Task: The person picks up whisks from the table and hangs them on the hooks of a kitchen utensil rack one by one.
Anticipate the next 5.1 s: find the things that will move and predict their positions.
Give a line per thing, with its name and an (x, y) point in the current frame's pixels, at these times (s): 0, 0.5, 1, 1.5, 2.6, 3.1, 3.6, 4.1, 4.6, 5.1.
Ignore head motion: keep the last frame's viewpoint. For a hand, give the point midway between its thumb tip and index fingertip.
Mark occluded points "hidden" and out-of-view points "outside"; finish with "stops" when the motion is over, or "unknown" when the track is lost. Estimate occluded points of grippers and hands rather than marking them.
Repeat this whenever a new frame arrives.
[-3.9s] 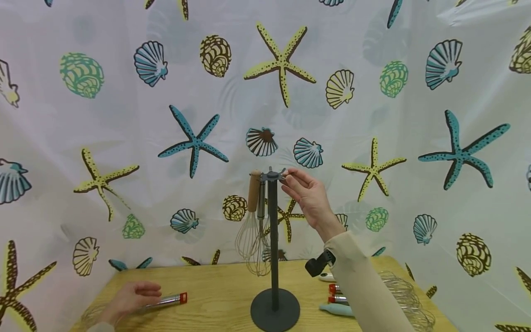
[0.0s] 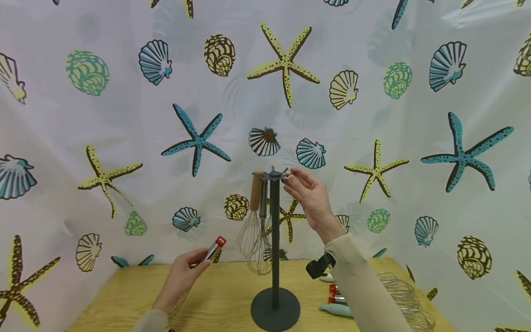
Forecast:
steel whisk with red tag: (194, 275) (204, 264) (209, 257) (214, 243) (225, 231) (234, 226) (238, 225) (243, 224) (246, 222) (252, 224)
left hand: (204, 245) (209, 235) (213, 227) (213, 215) (223, 203) (229, 197) (232, 196) (237, 195) (240, 194) (244, 195)

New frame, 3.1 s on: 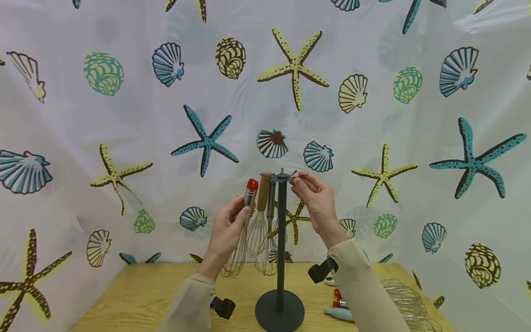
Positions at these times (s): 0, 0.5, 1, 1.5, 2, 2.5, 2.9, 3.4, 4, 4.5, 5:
steel whisk with red tag: (241, 226) (246, 226) (250, 224) (254, 223) (259, 225) (264, 225) stops
left hand: (237, 198) (240, 197) (245, 195) (248, 194) (252, 196) (256, 197) (256, 199) (254, 195) (248, 188) (248, 179) (257, 173)
right hand: (281, 176) (281, 175) (282, 175) (282, 175) (282, 175) (282, 175) (281, 176) (282, 175) (279, 191) (279, 206) (289, 222)

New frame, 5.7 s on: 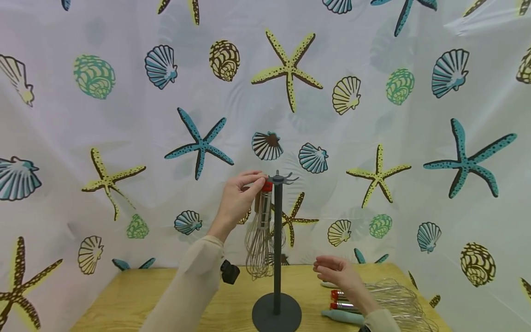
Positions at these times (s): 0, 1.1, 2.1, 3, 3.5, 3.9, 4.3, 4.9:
whisk with light blue handle: (365, 321) (365, 321) (365, 321) (368, 326) (364, 321) (358, 316) (354, 305) (346, 292)
right hand: (298, 252) (328, 277) (329, 290) (325, 304) (319, 296) (314, 289) (310, 277) (310, 265)

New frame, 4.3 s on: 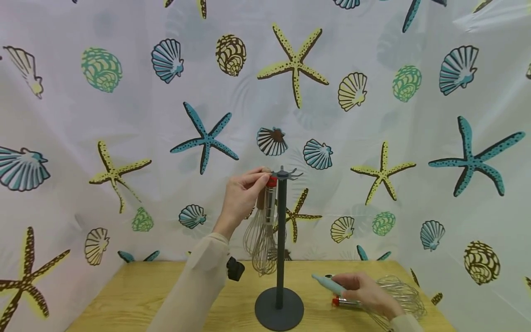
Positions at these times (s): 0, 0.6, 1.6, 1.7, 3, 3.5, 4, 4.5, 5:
whisk with light blue handle: (357, 300) (349, 287) (332, 260) (331, 258) (317, 220) (313, 215) (309, 212) (306, 212) (303, 215)
right hand: (313, 273) (313, 261) (305, 231) (305, 229) (294, 194) (292, 190) (289, 187) (284, 188) (283, 191)

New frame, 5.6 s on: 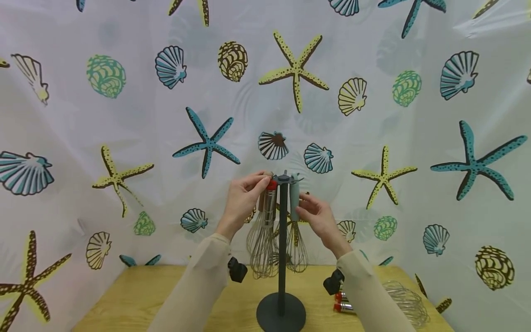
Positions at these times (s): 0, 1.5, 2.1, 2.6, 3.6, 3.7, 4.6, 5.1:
right hand: (279, 197) (289, 204) (289, 211) (291, 215) (292, 216) (293, 216) (298, 225) (309, 235)

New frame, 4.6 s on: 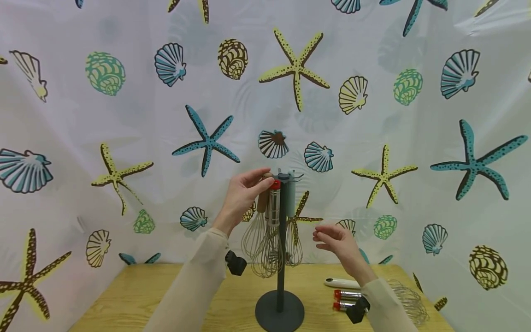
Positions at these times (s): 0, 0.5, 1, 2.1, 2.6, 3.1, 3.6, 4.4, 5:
steel whisk with red tag: (368, 310) (368, 310) (368, 310) (368, 310) (368, 310) (368, 310) (369, 316) (366, 308) (360, 298)
right hand: (297, 224) (309, 235) (317, 252) (327, 274) (329, 281) (330, 289) (330, 294) (325, 285) (319, 272)

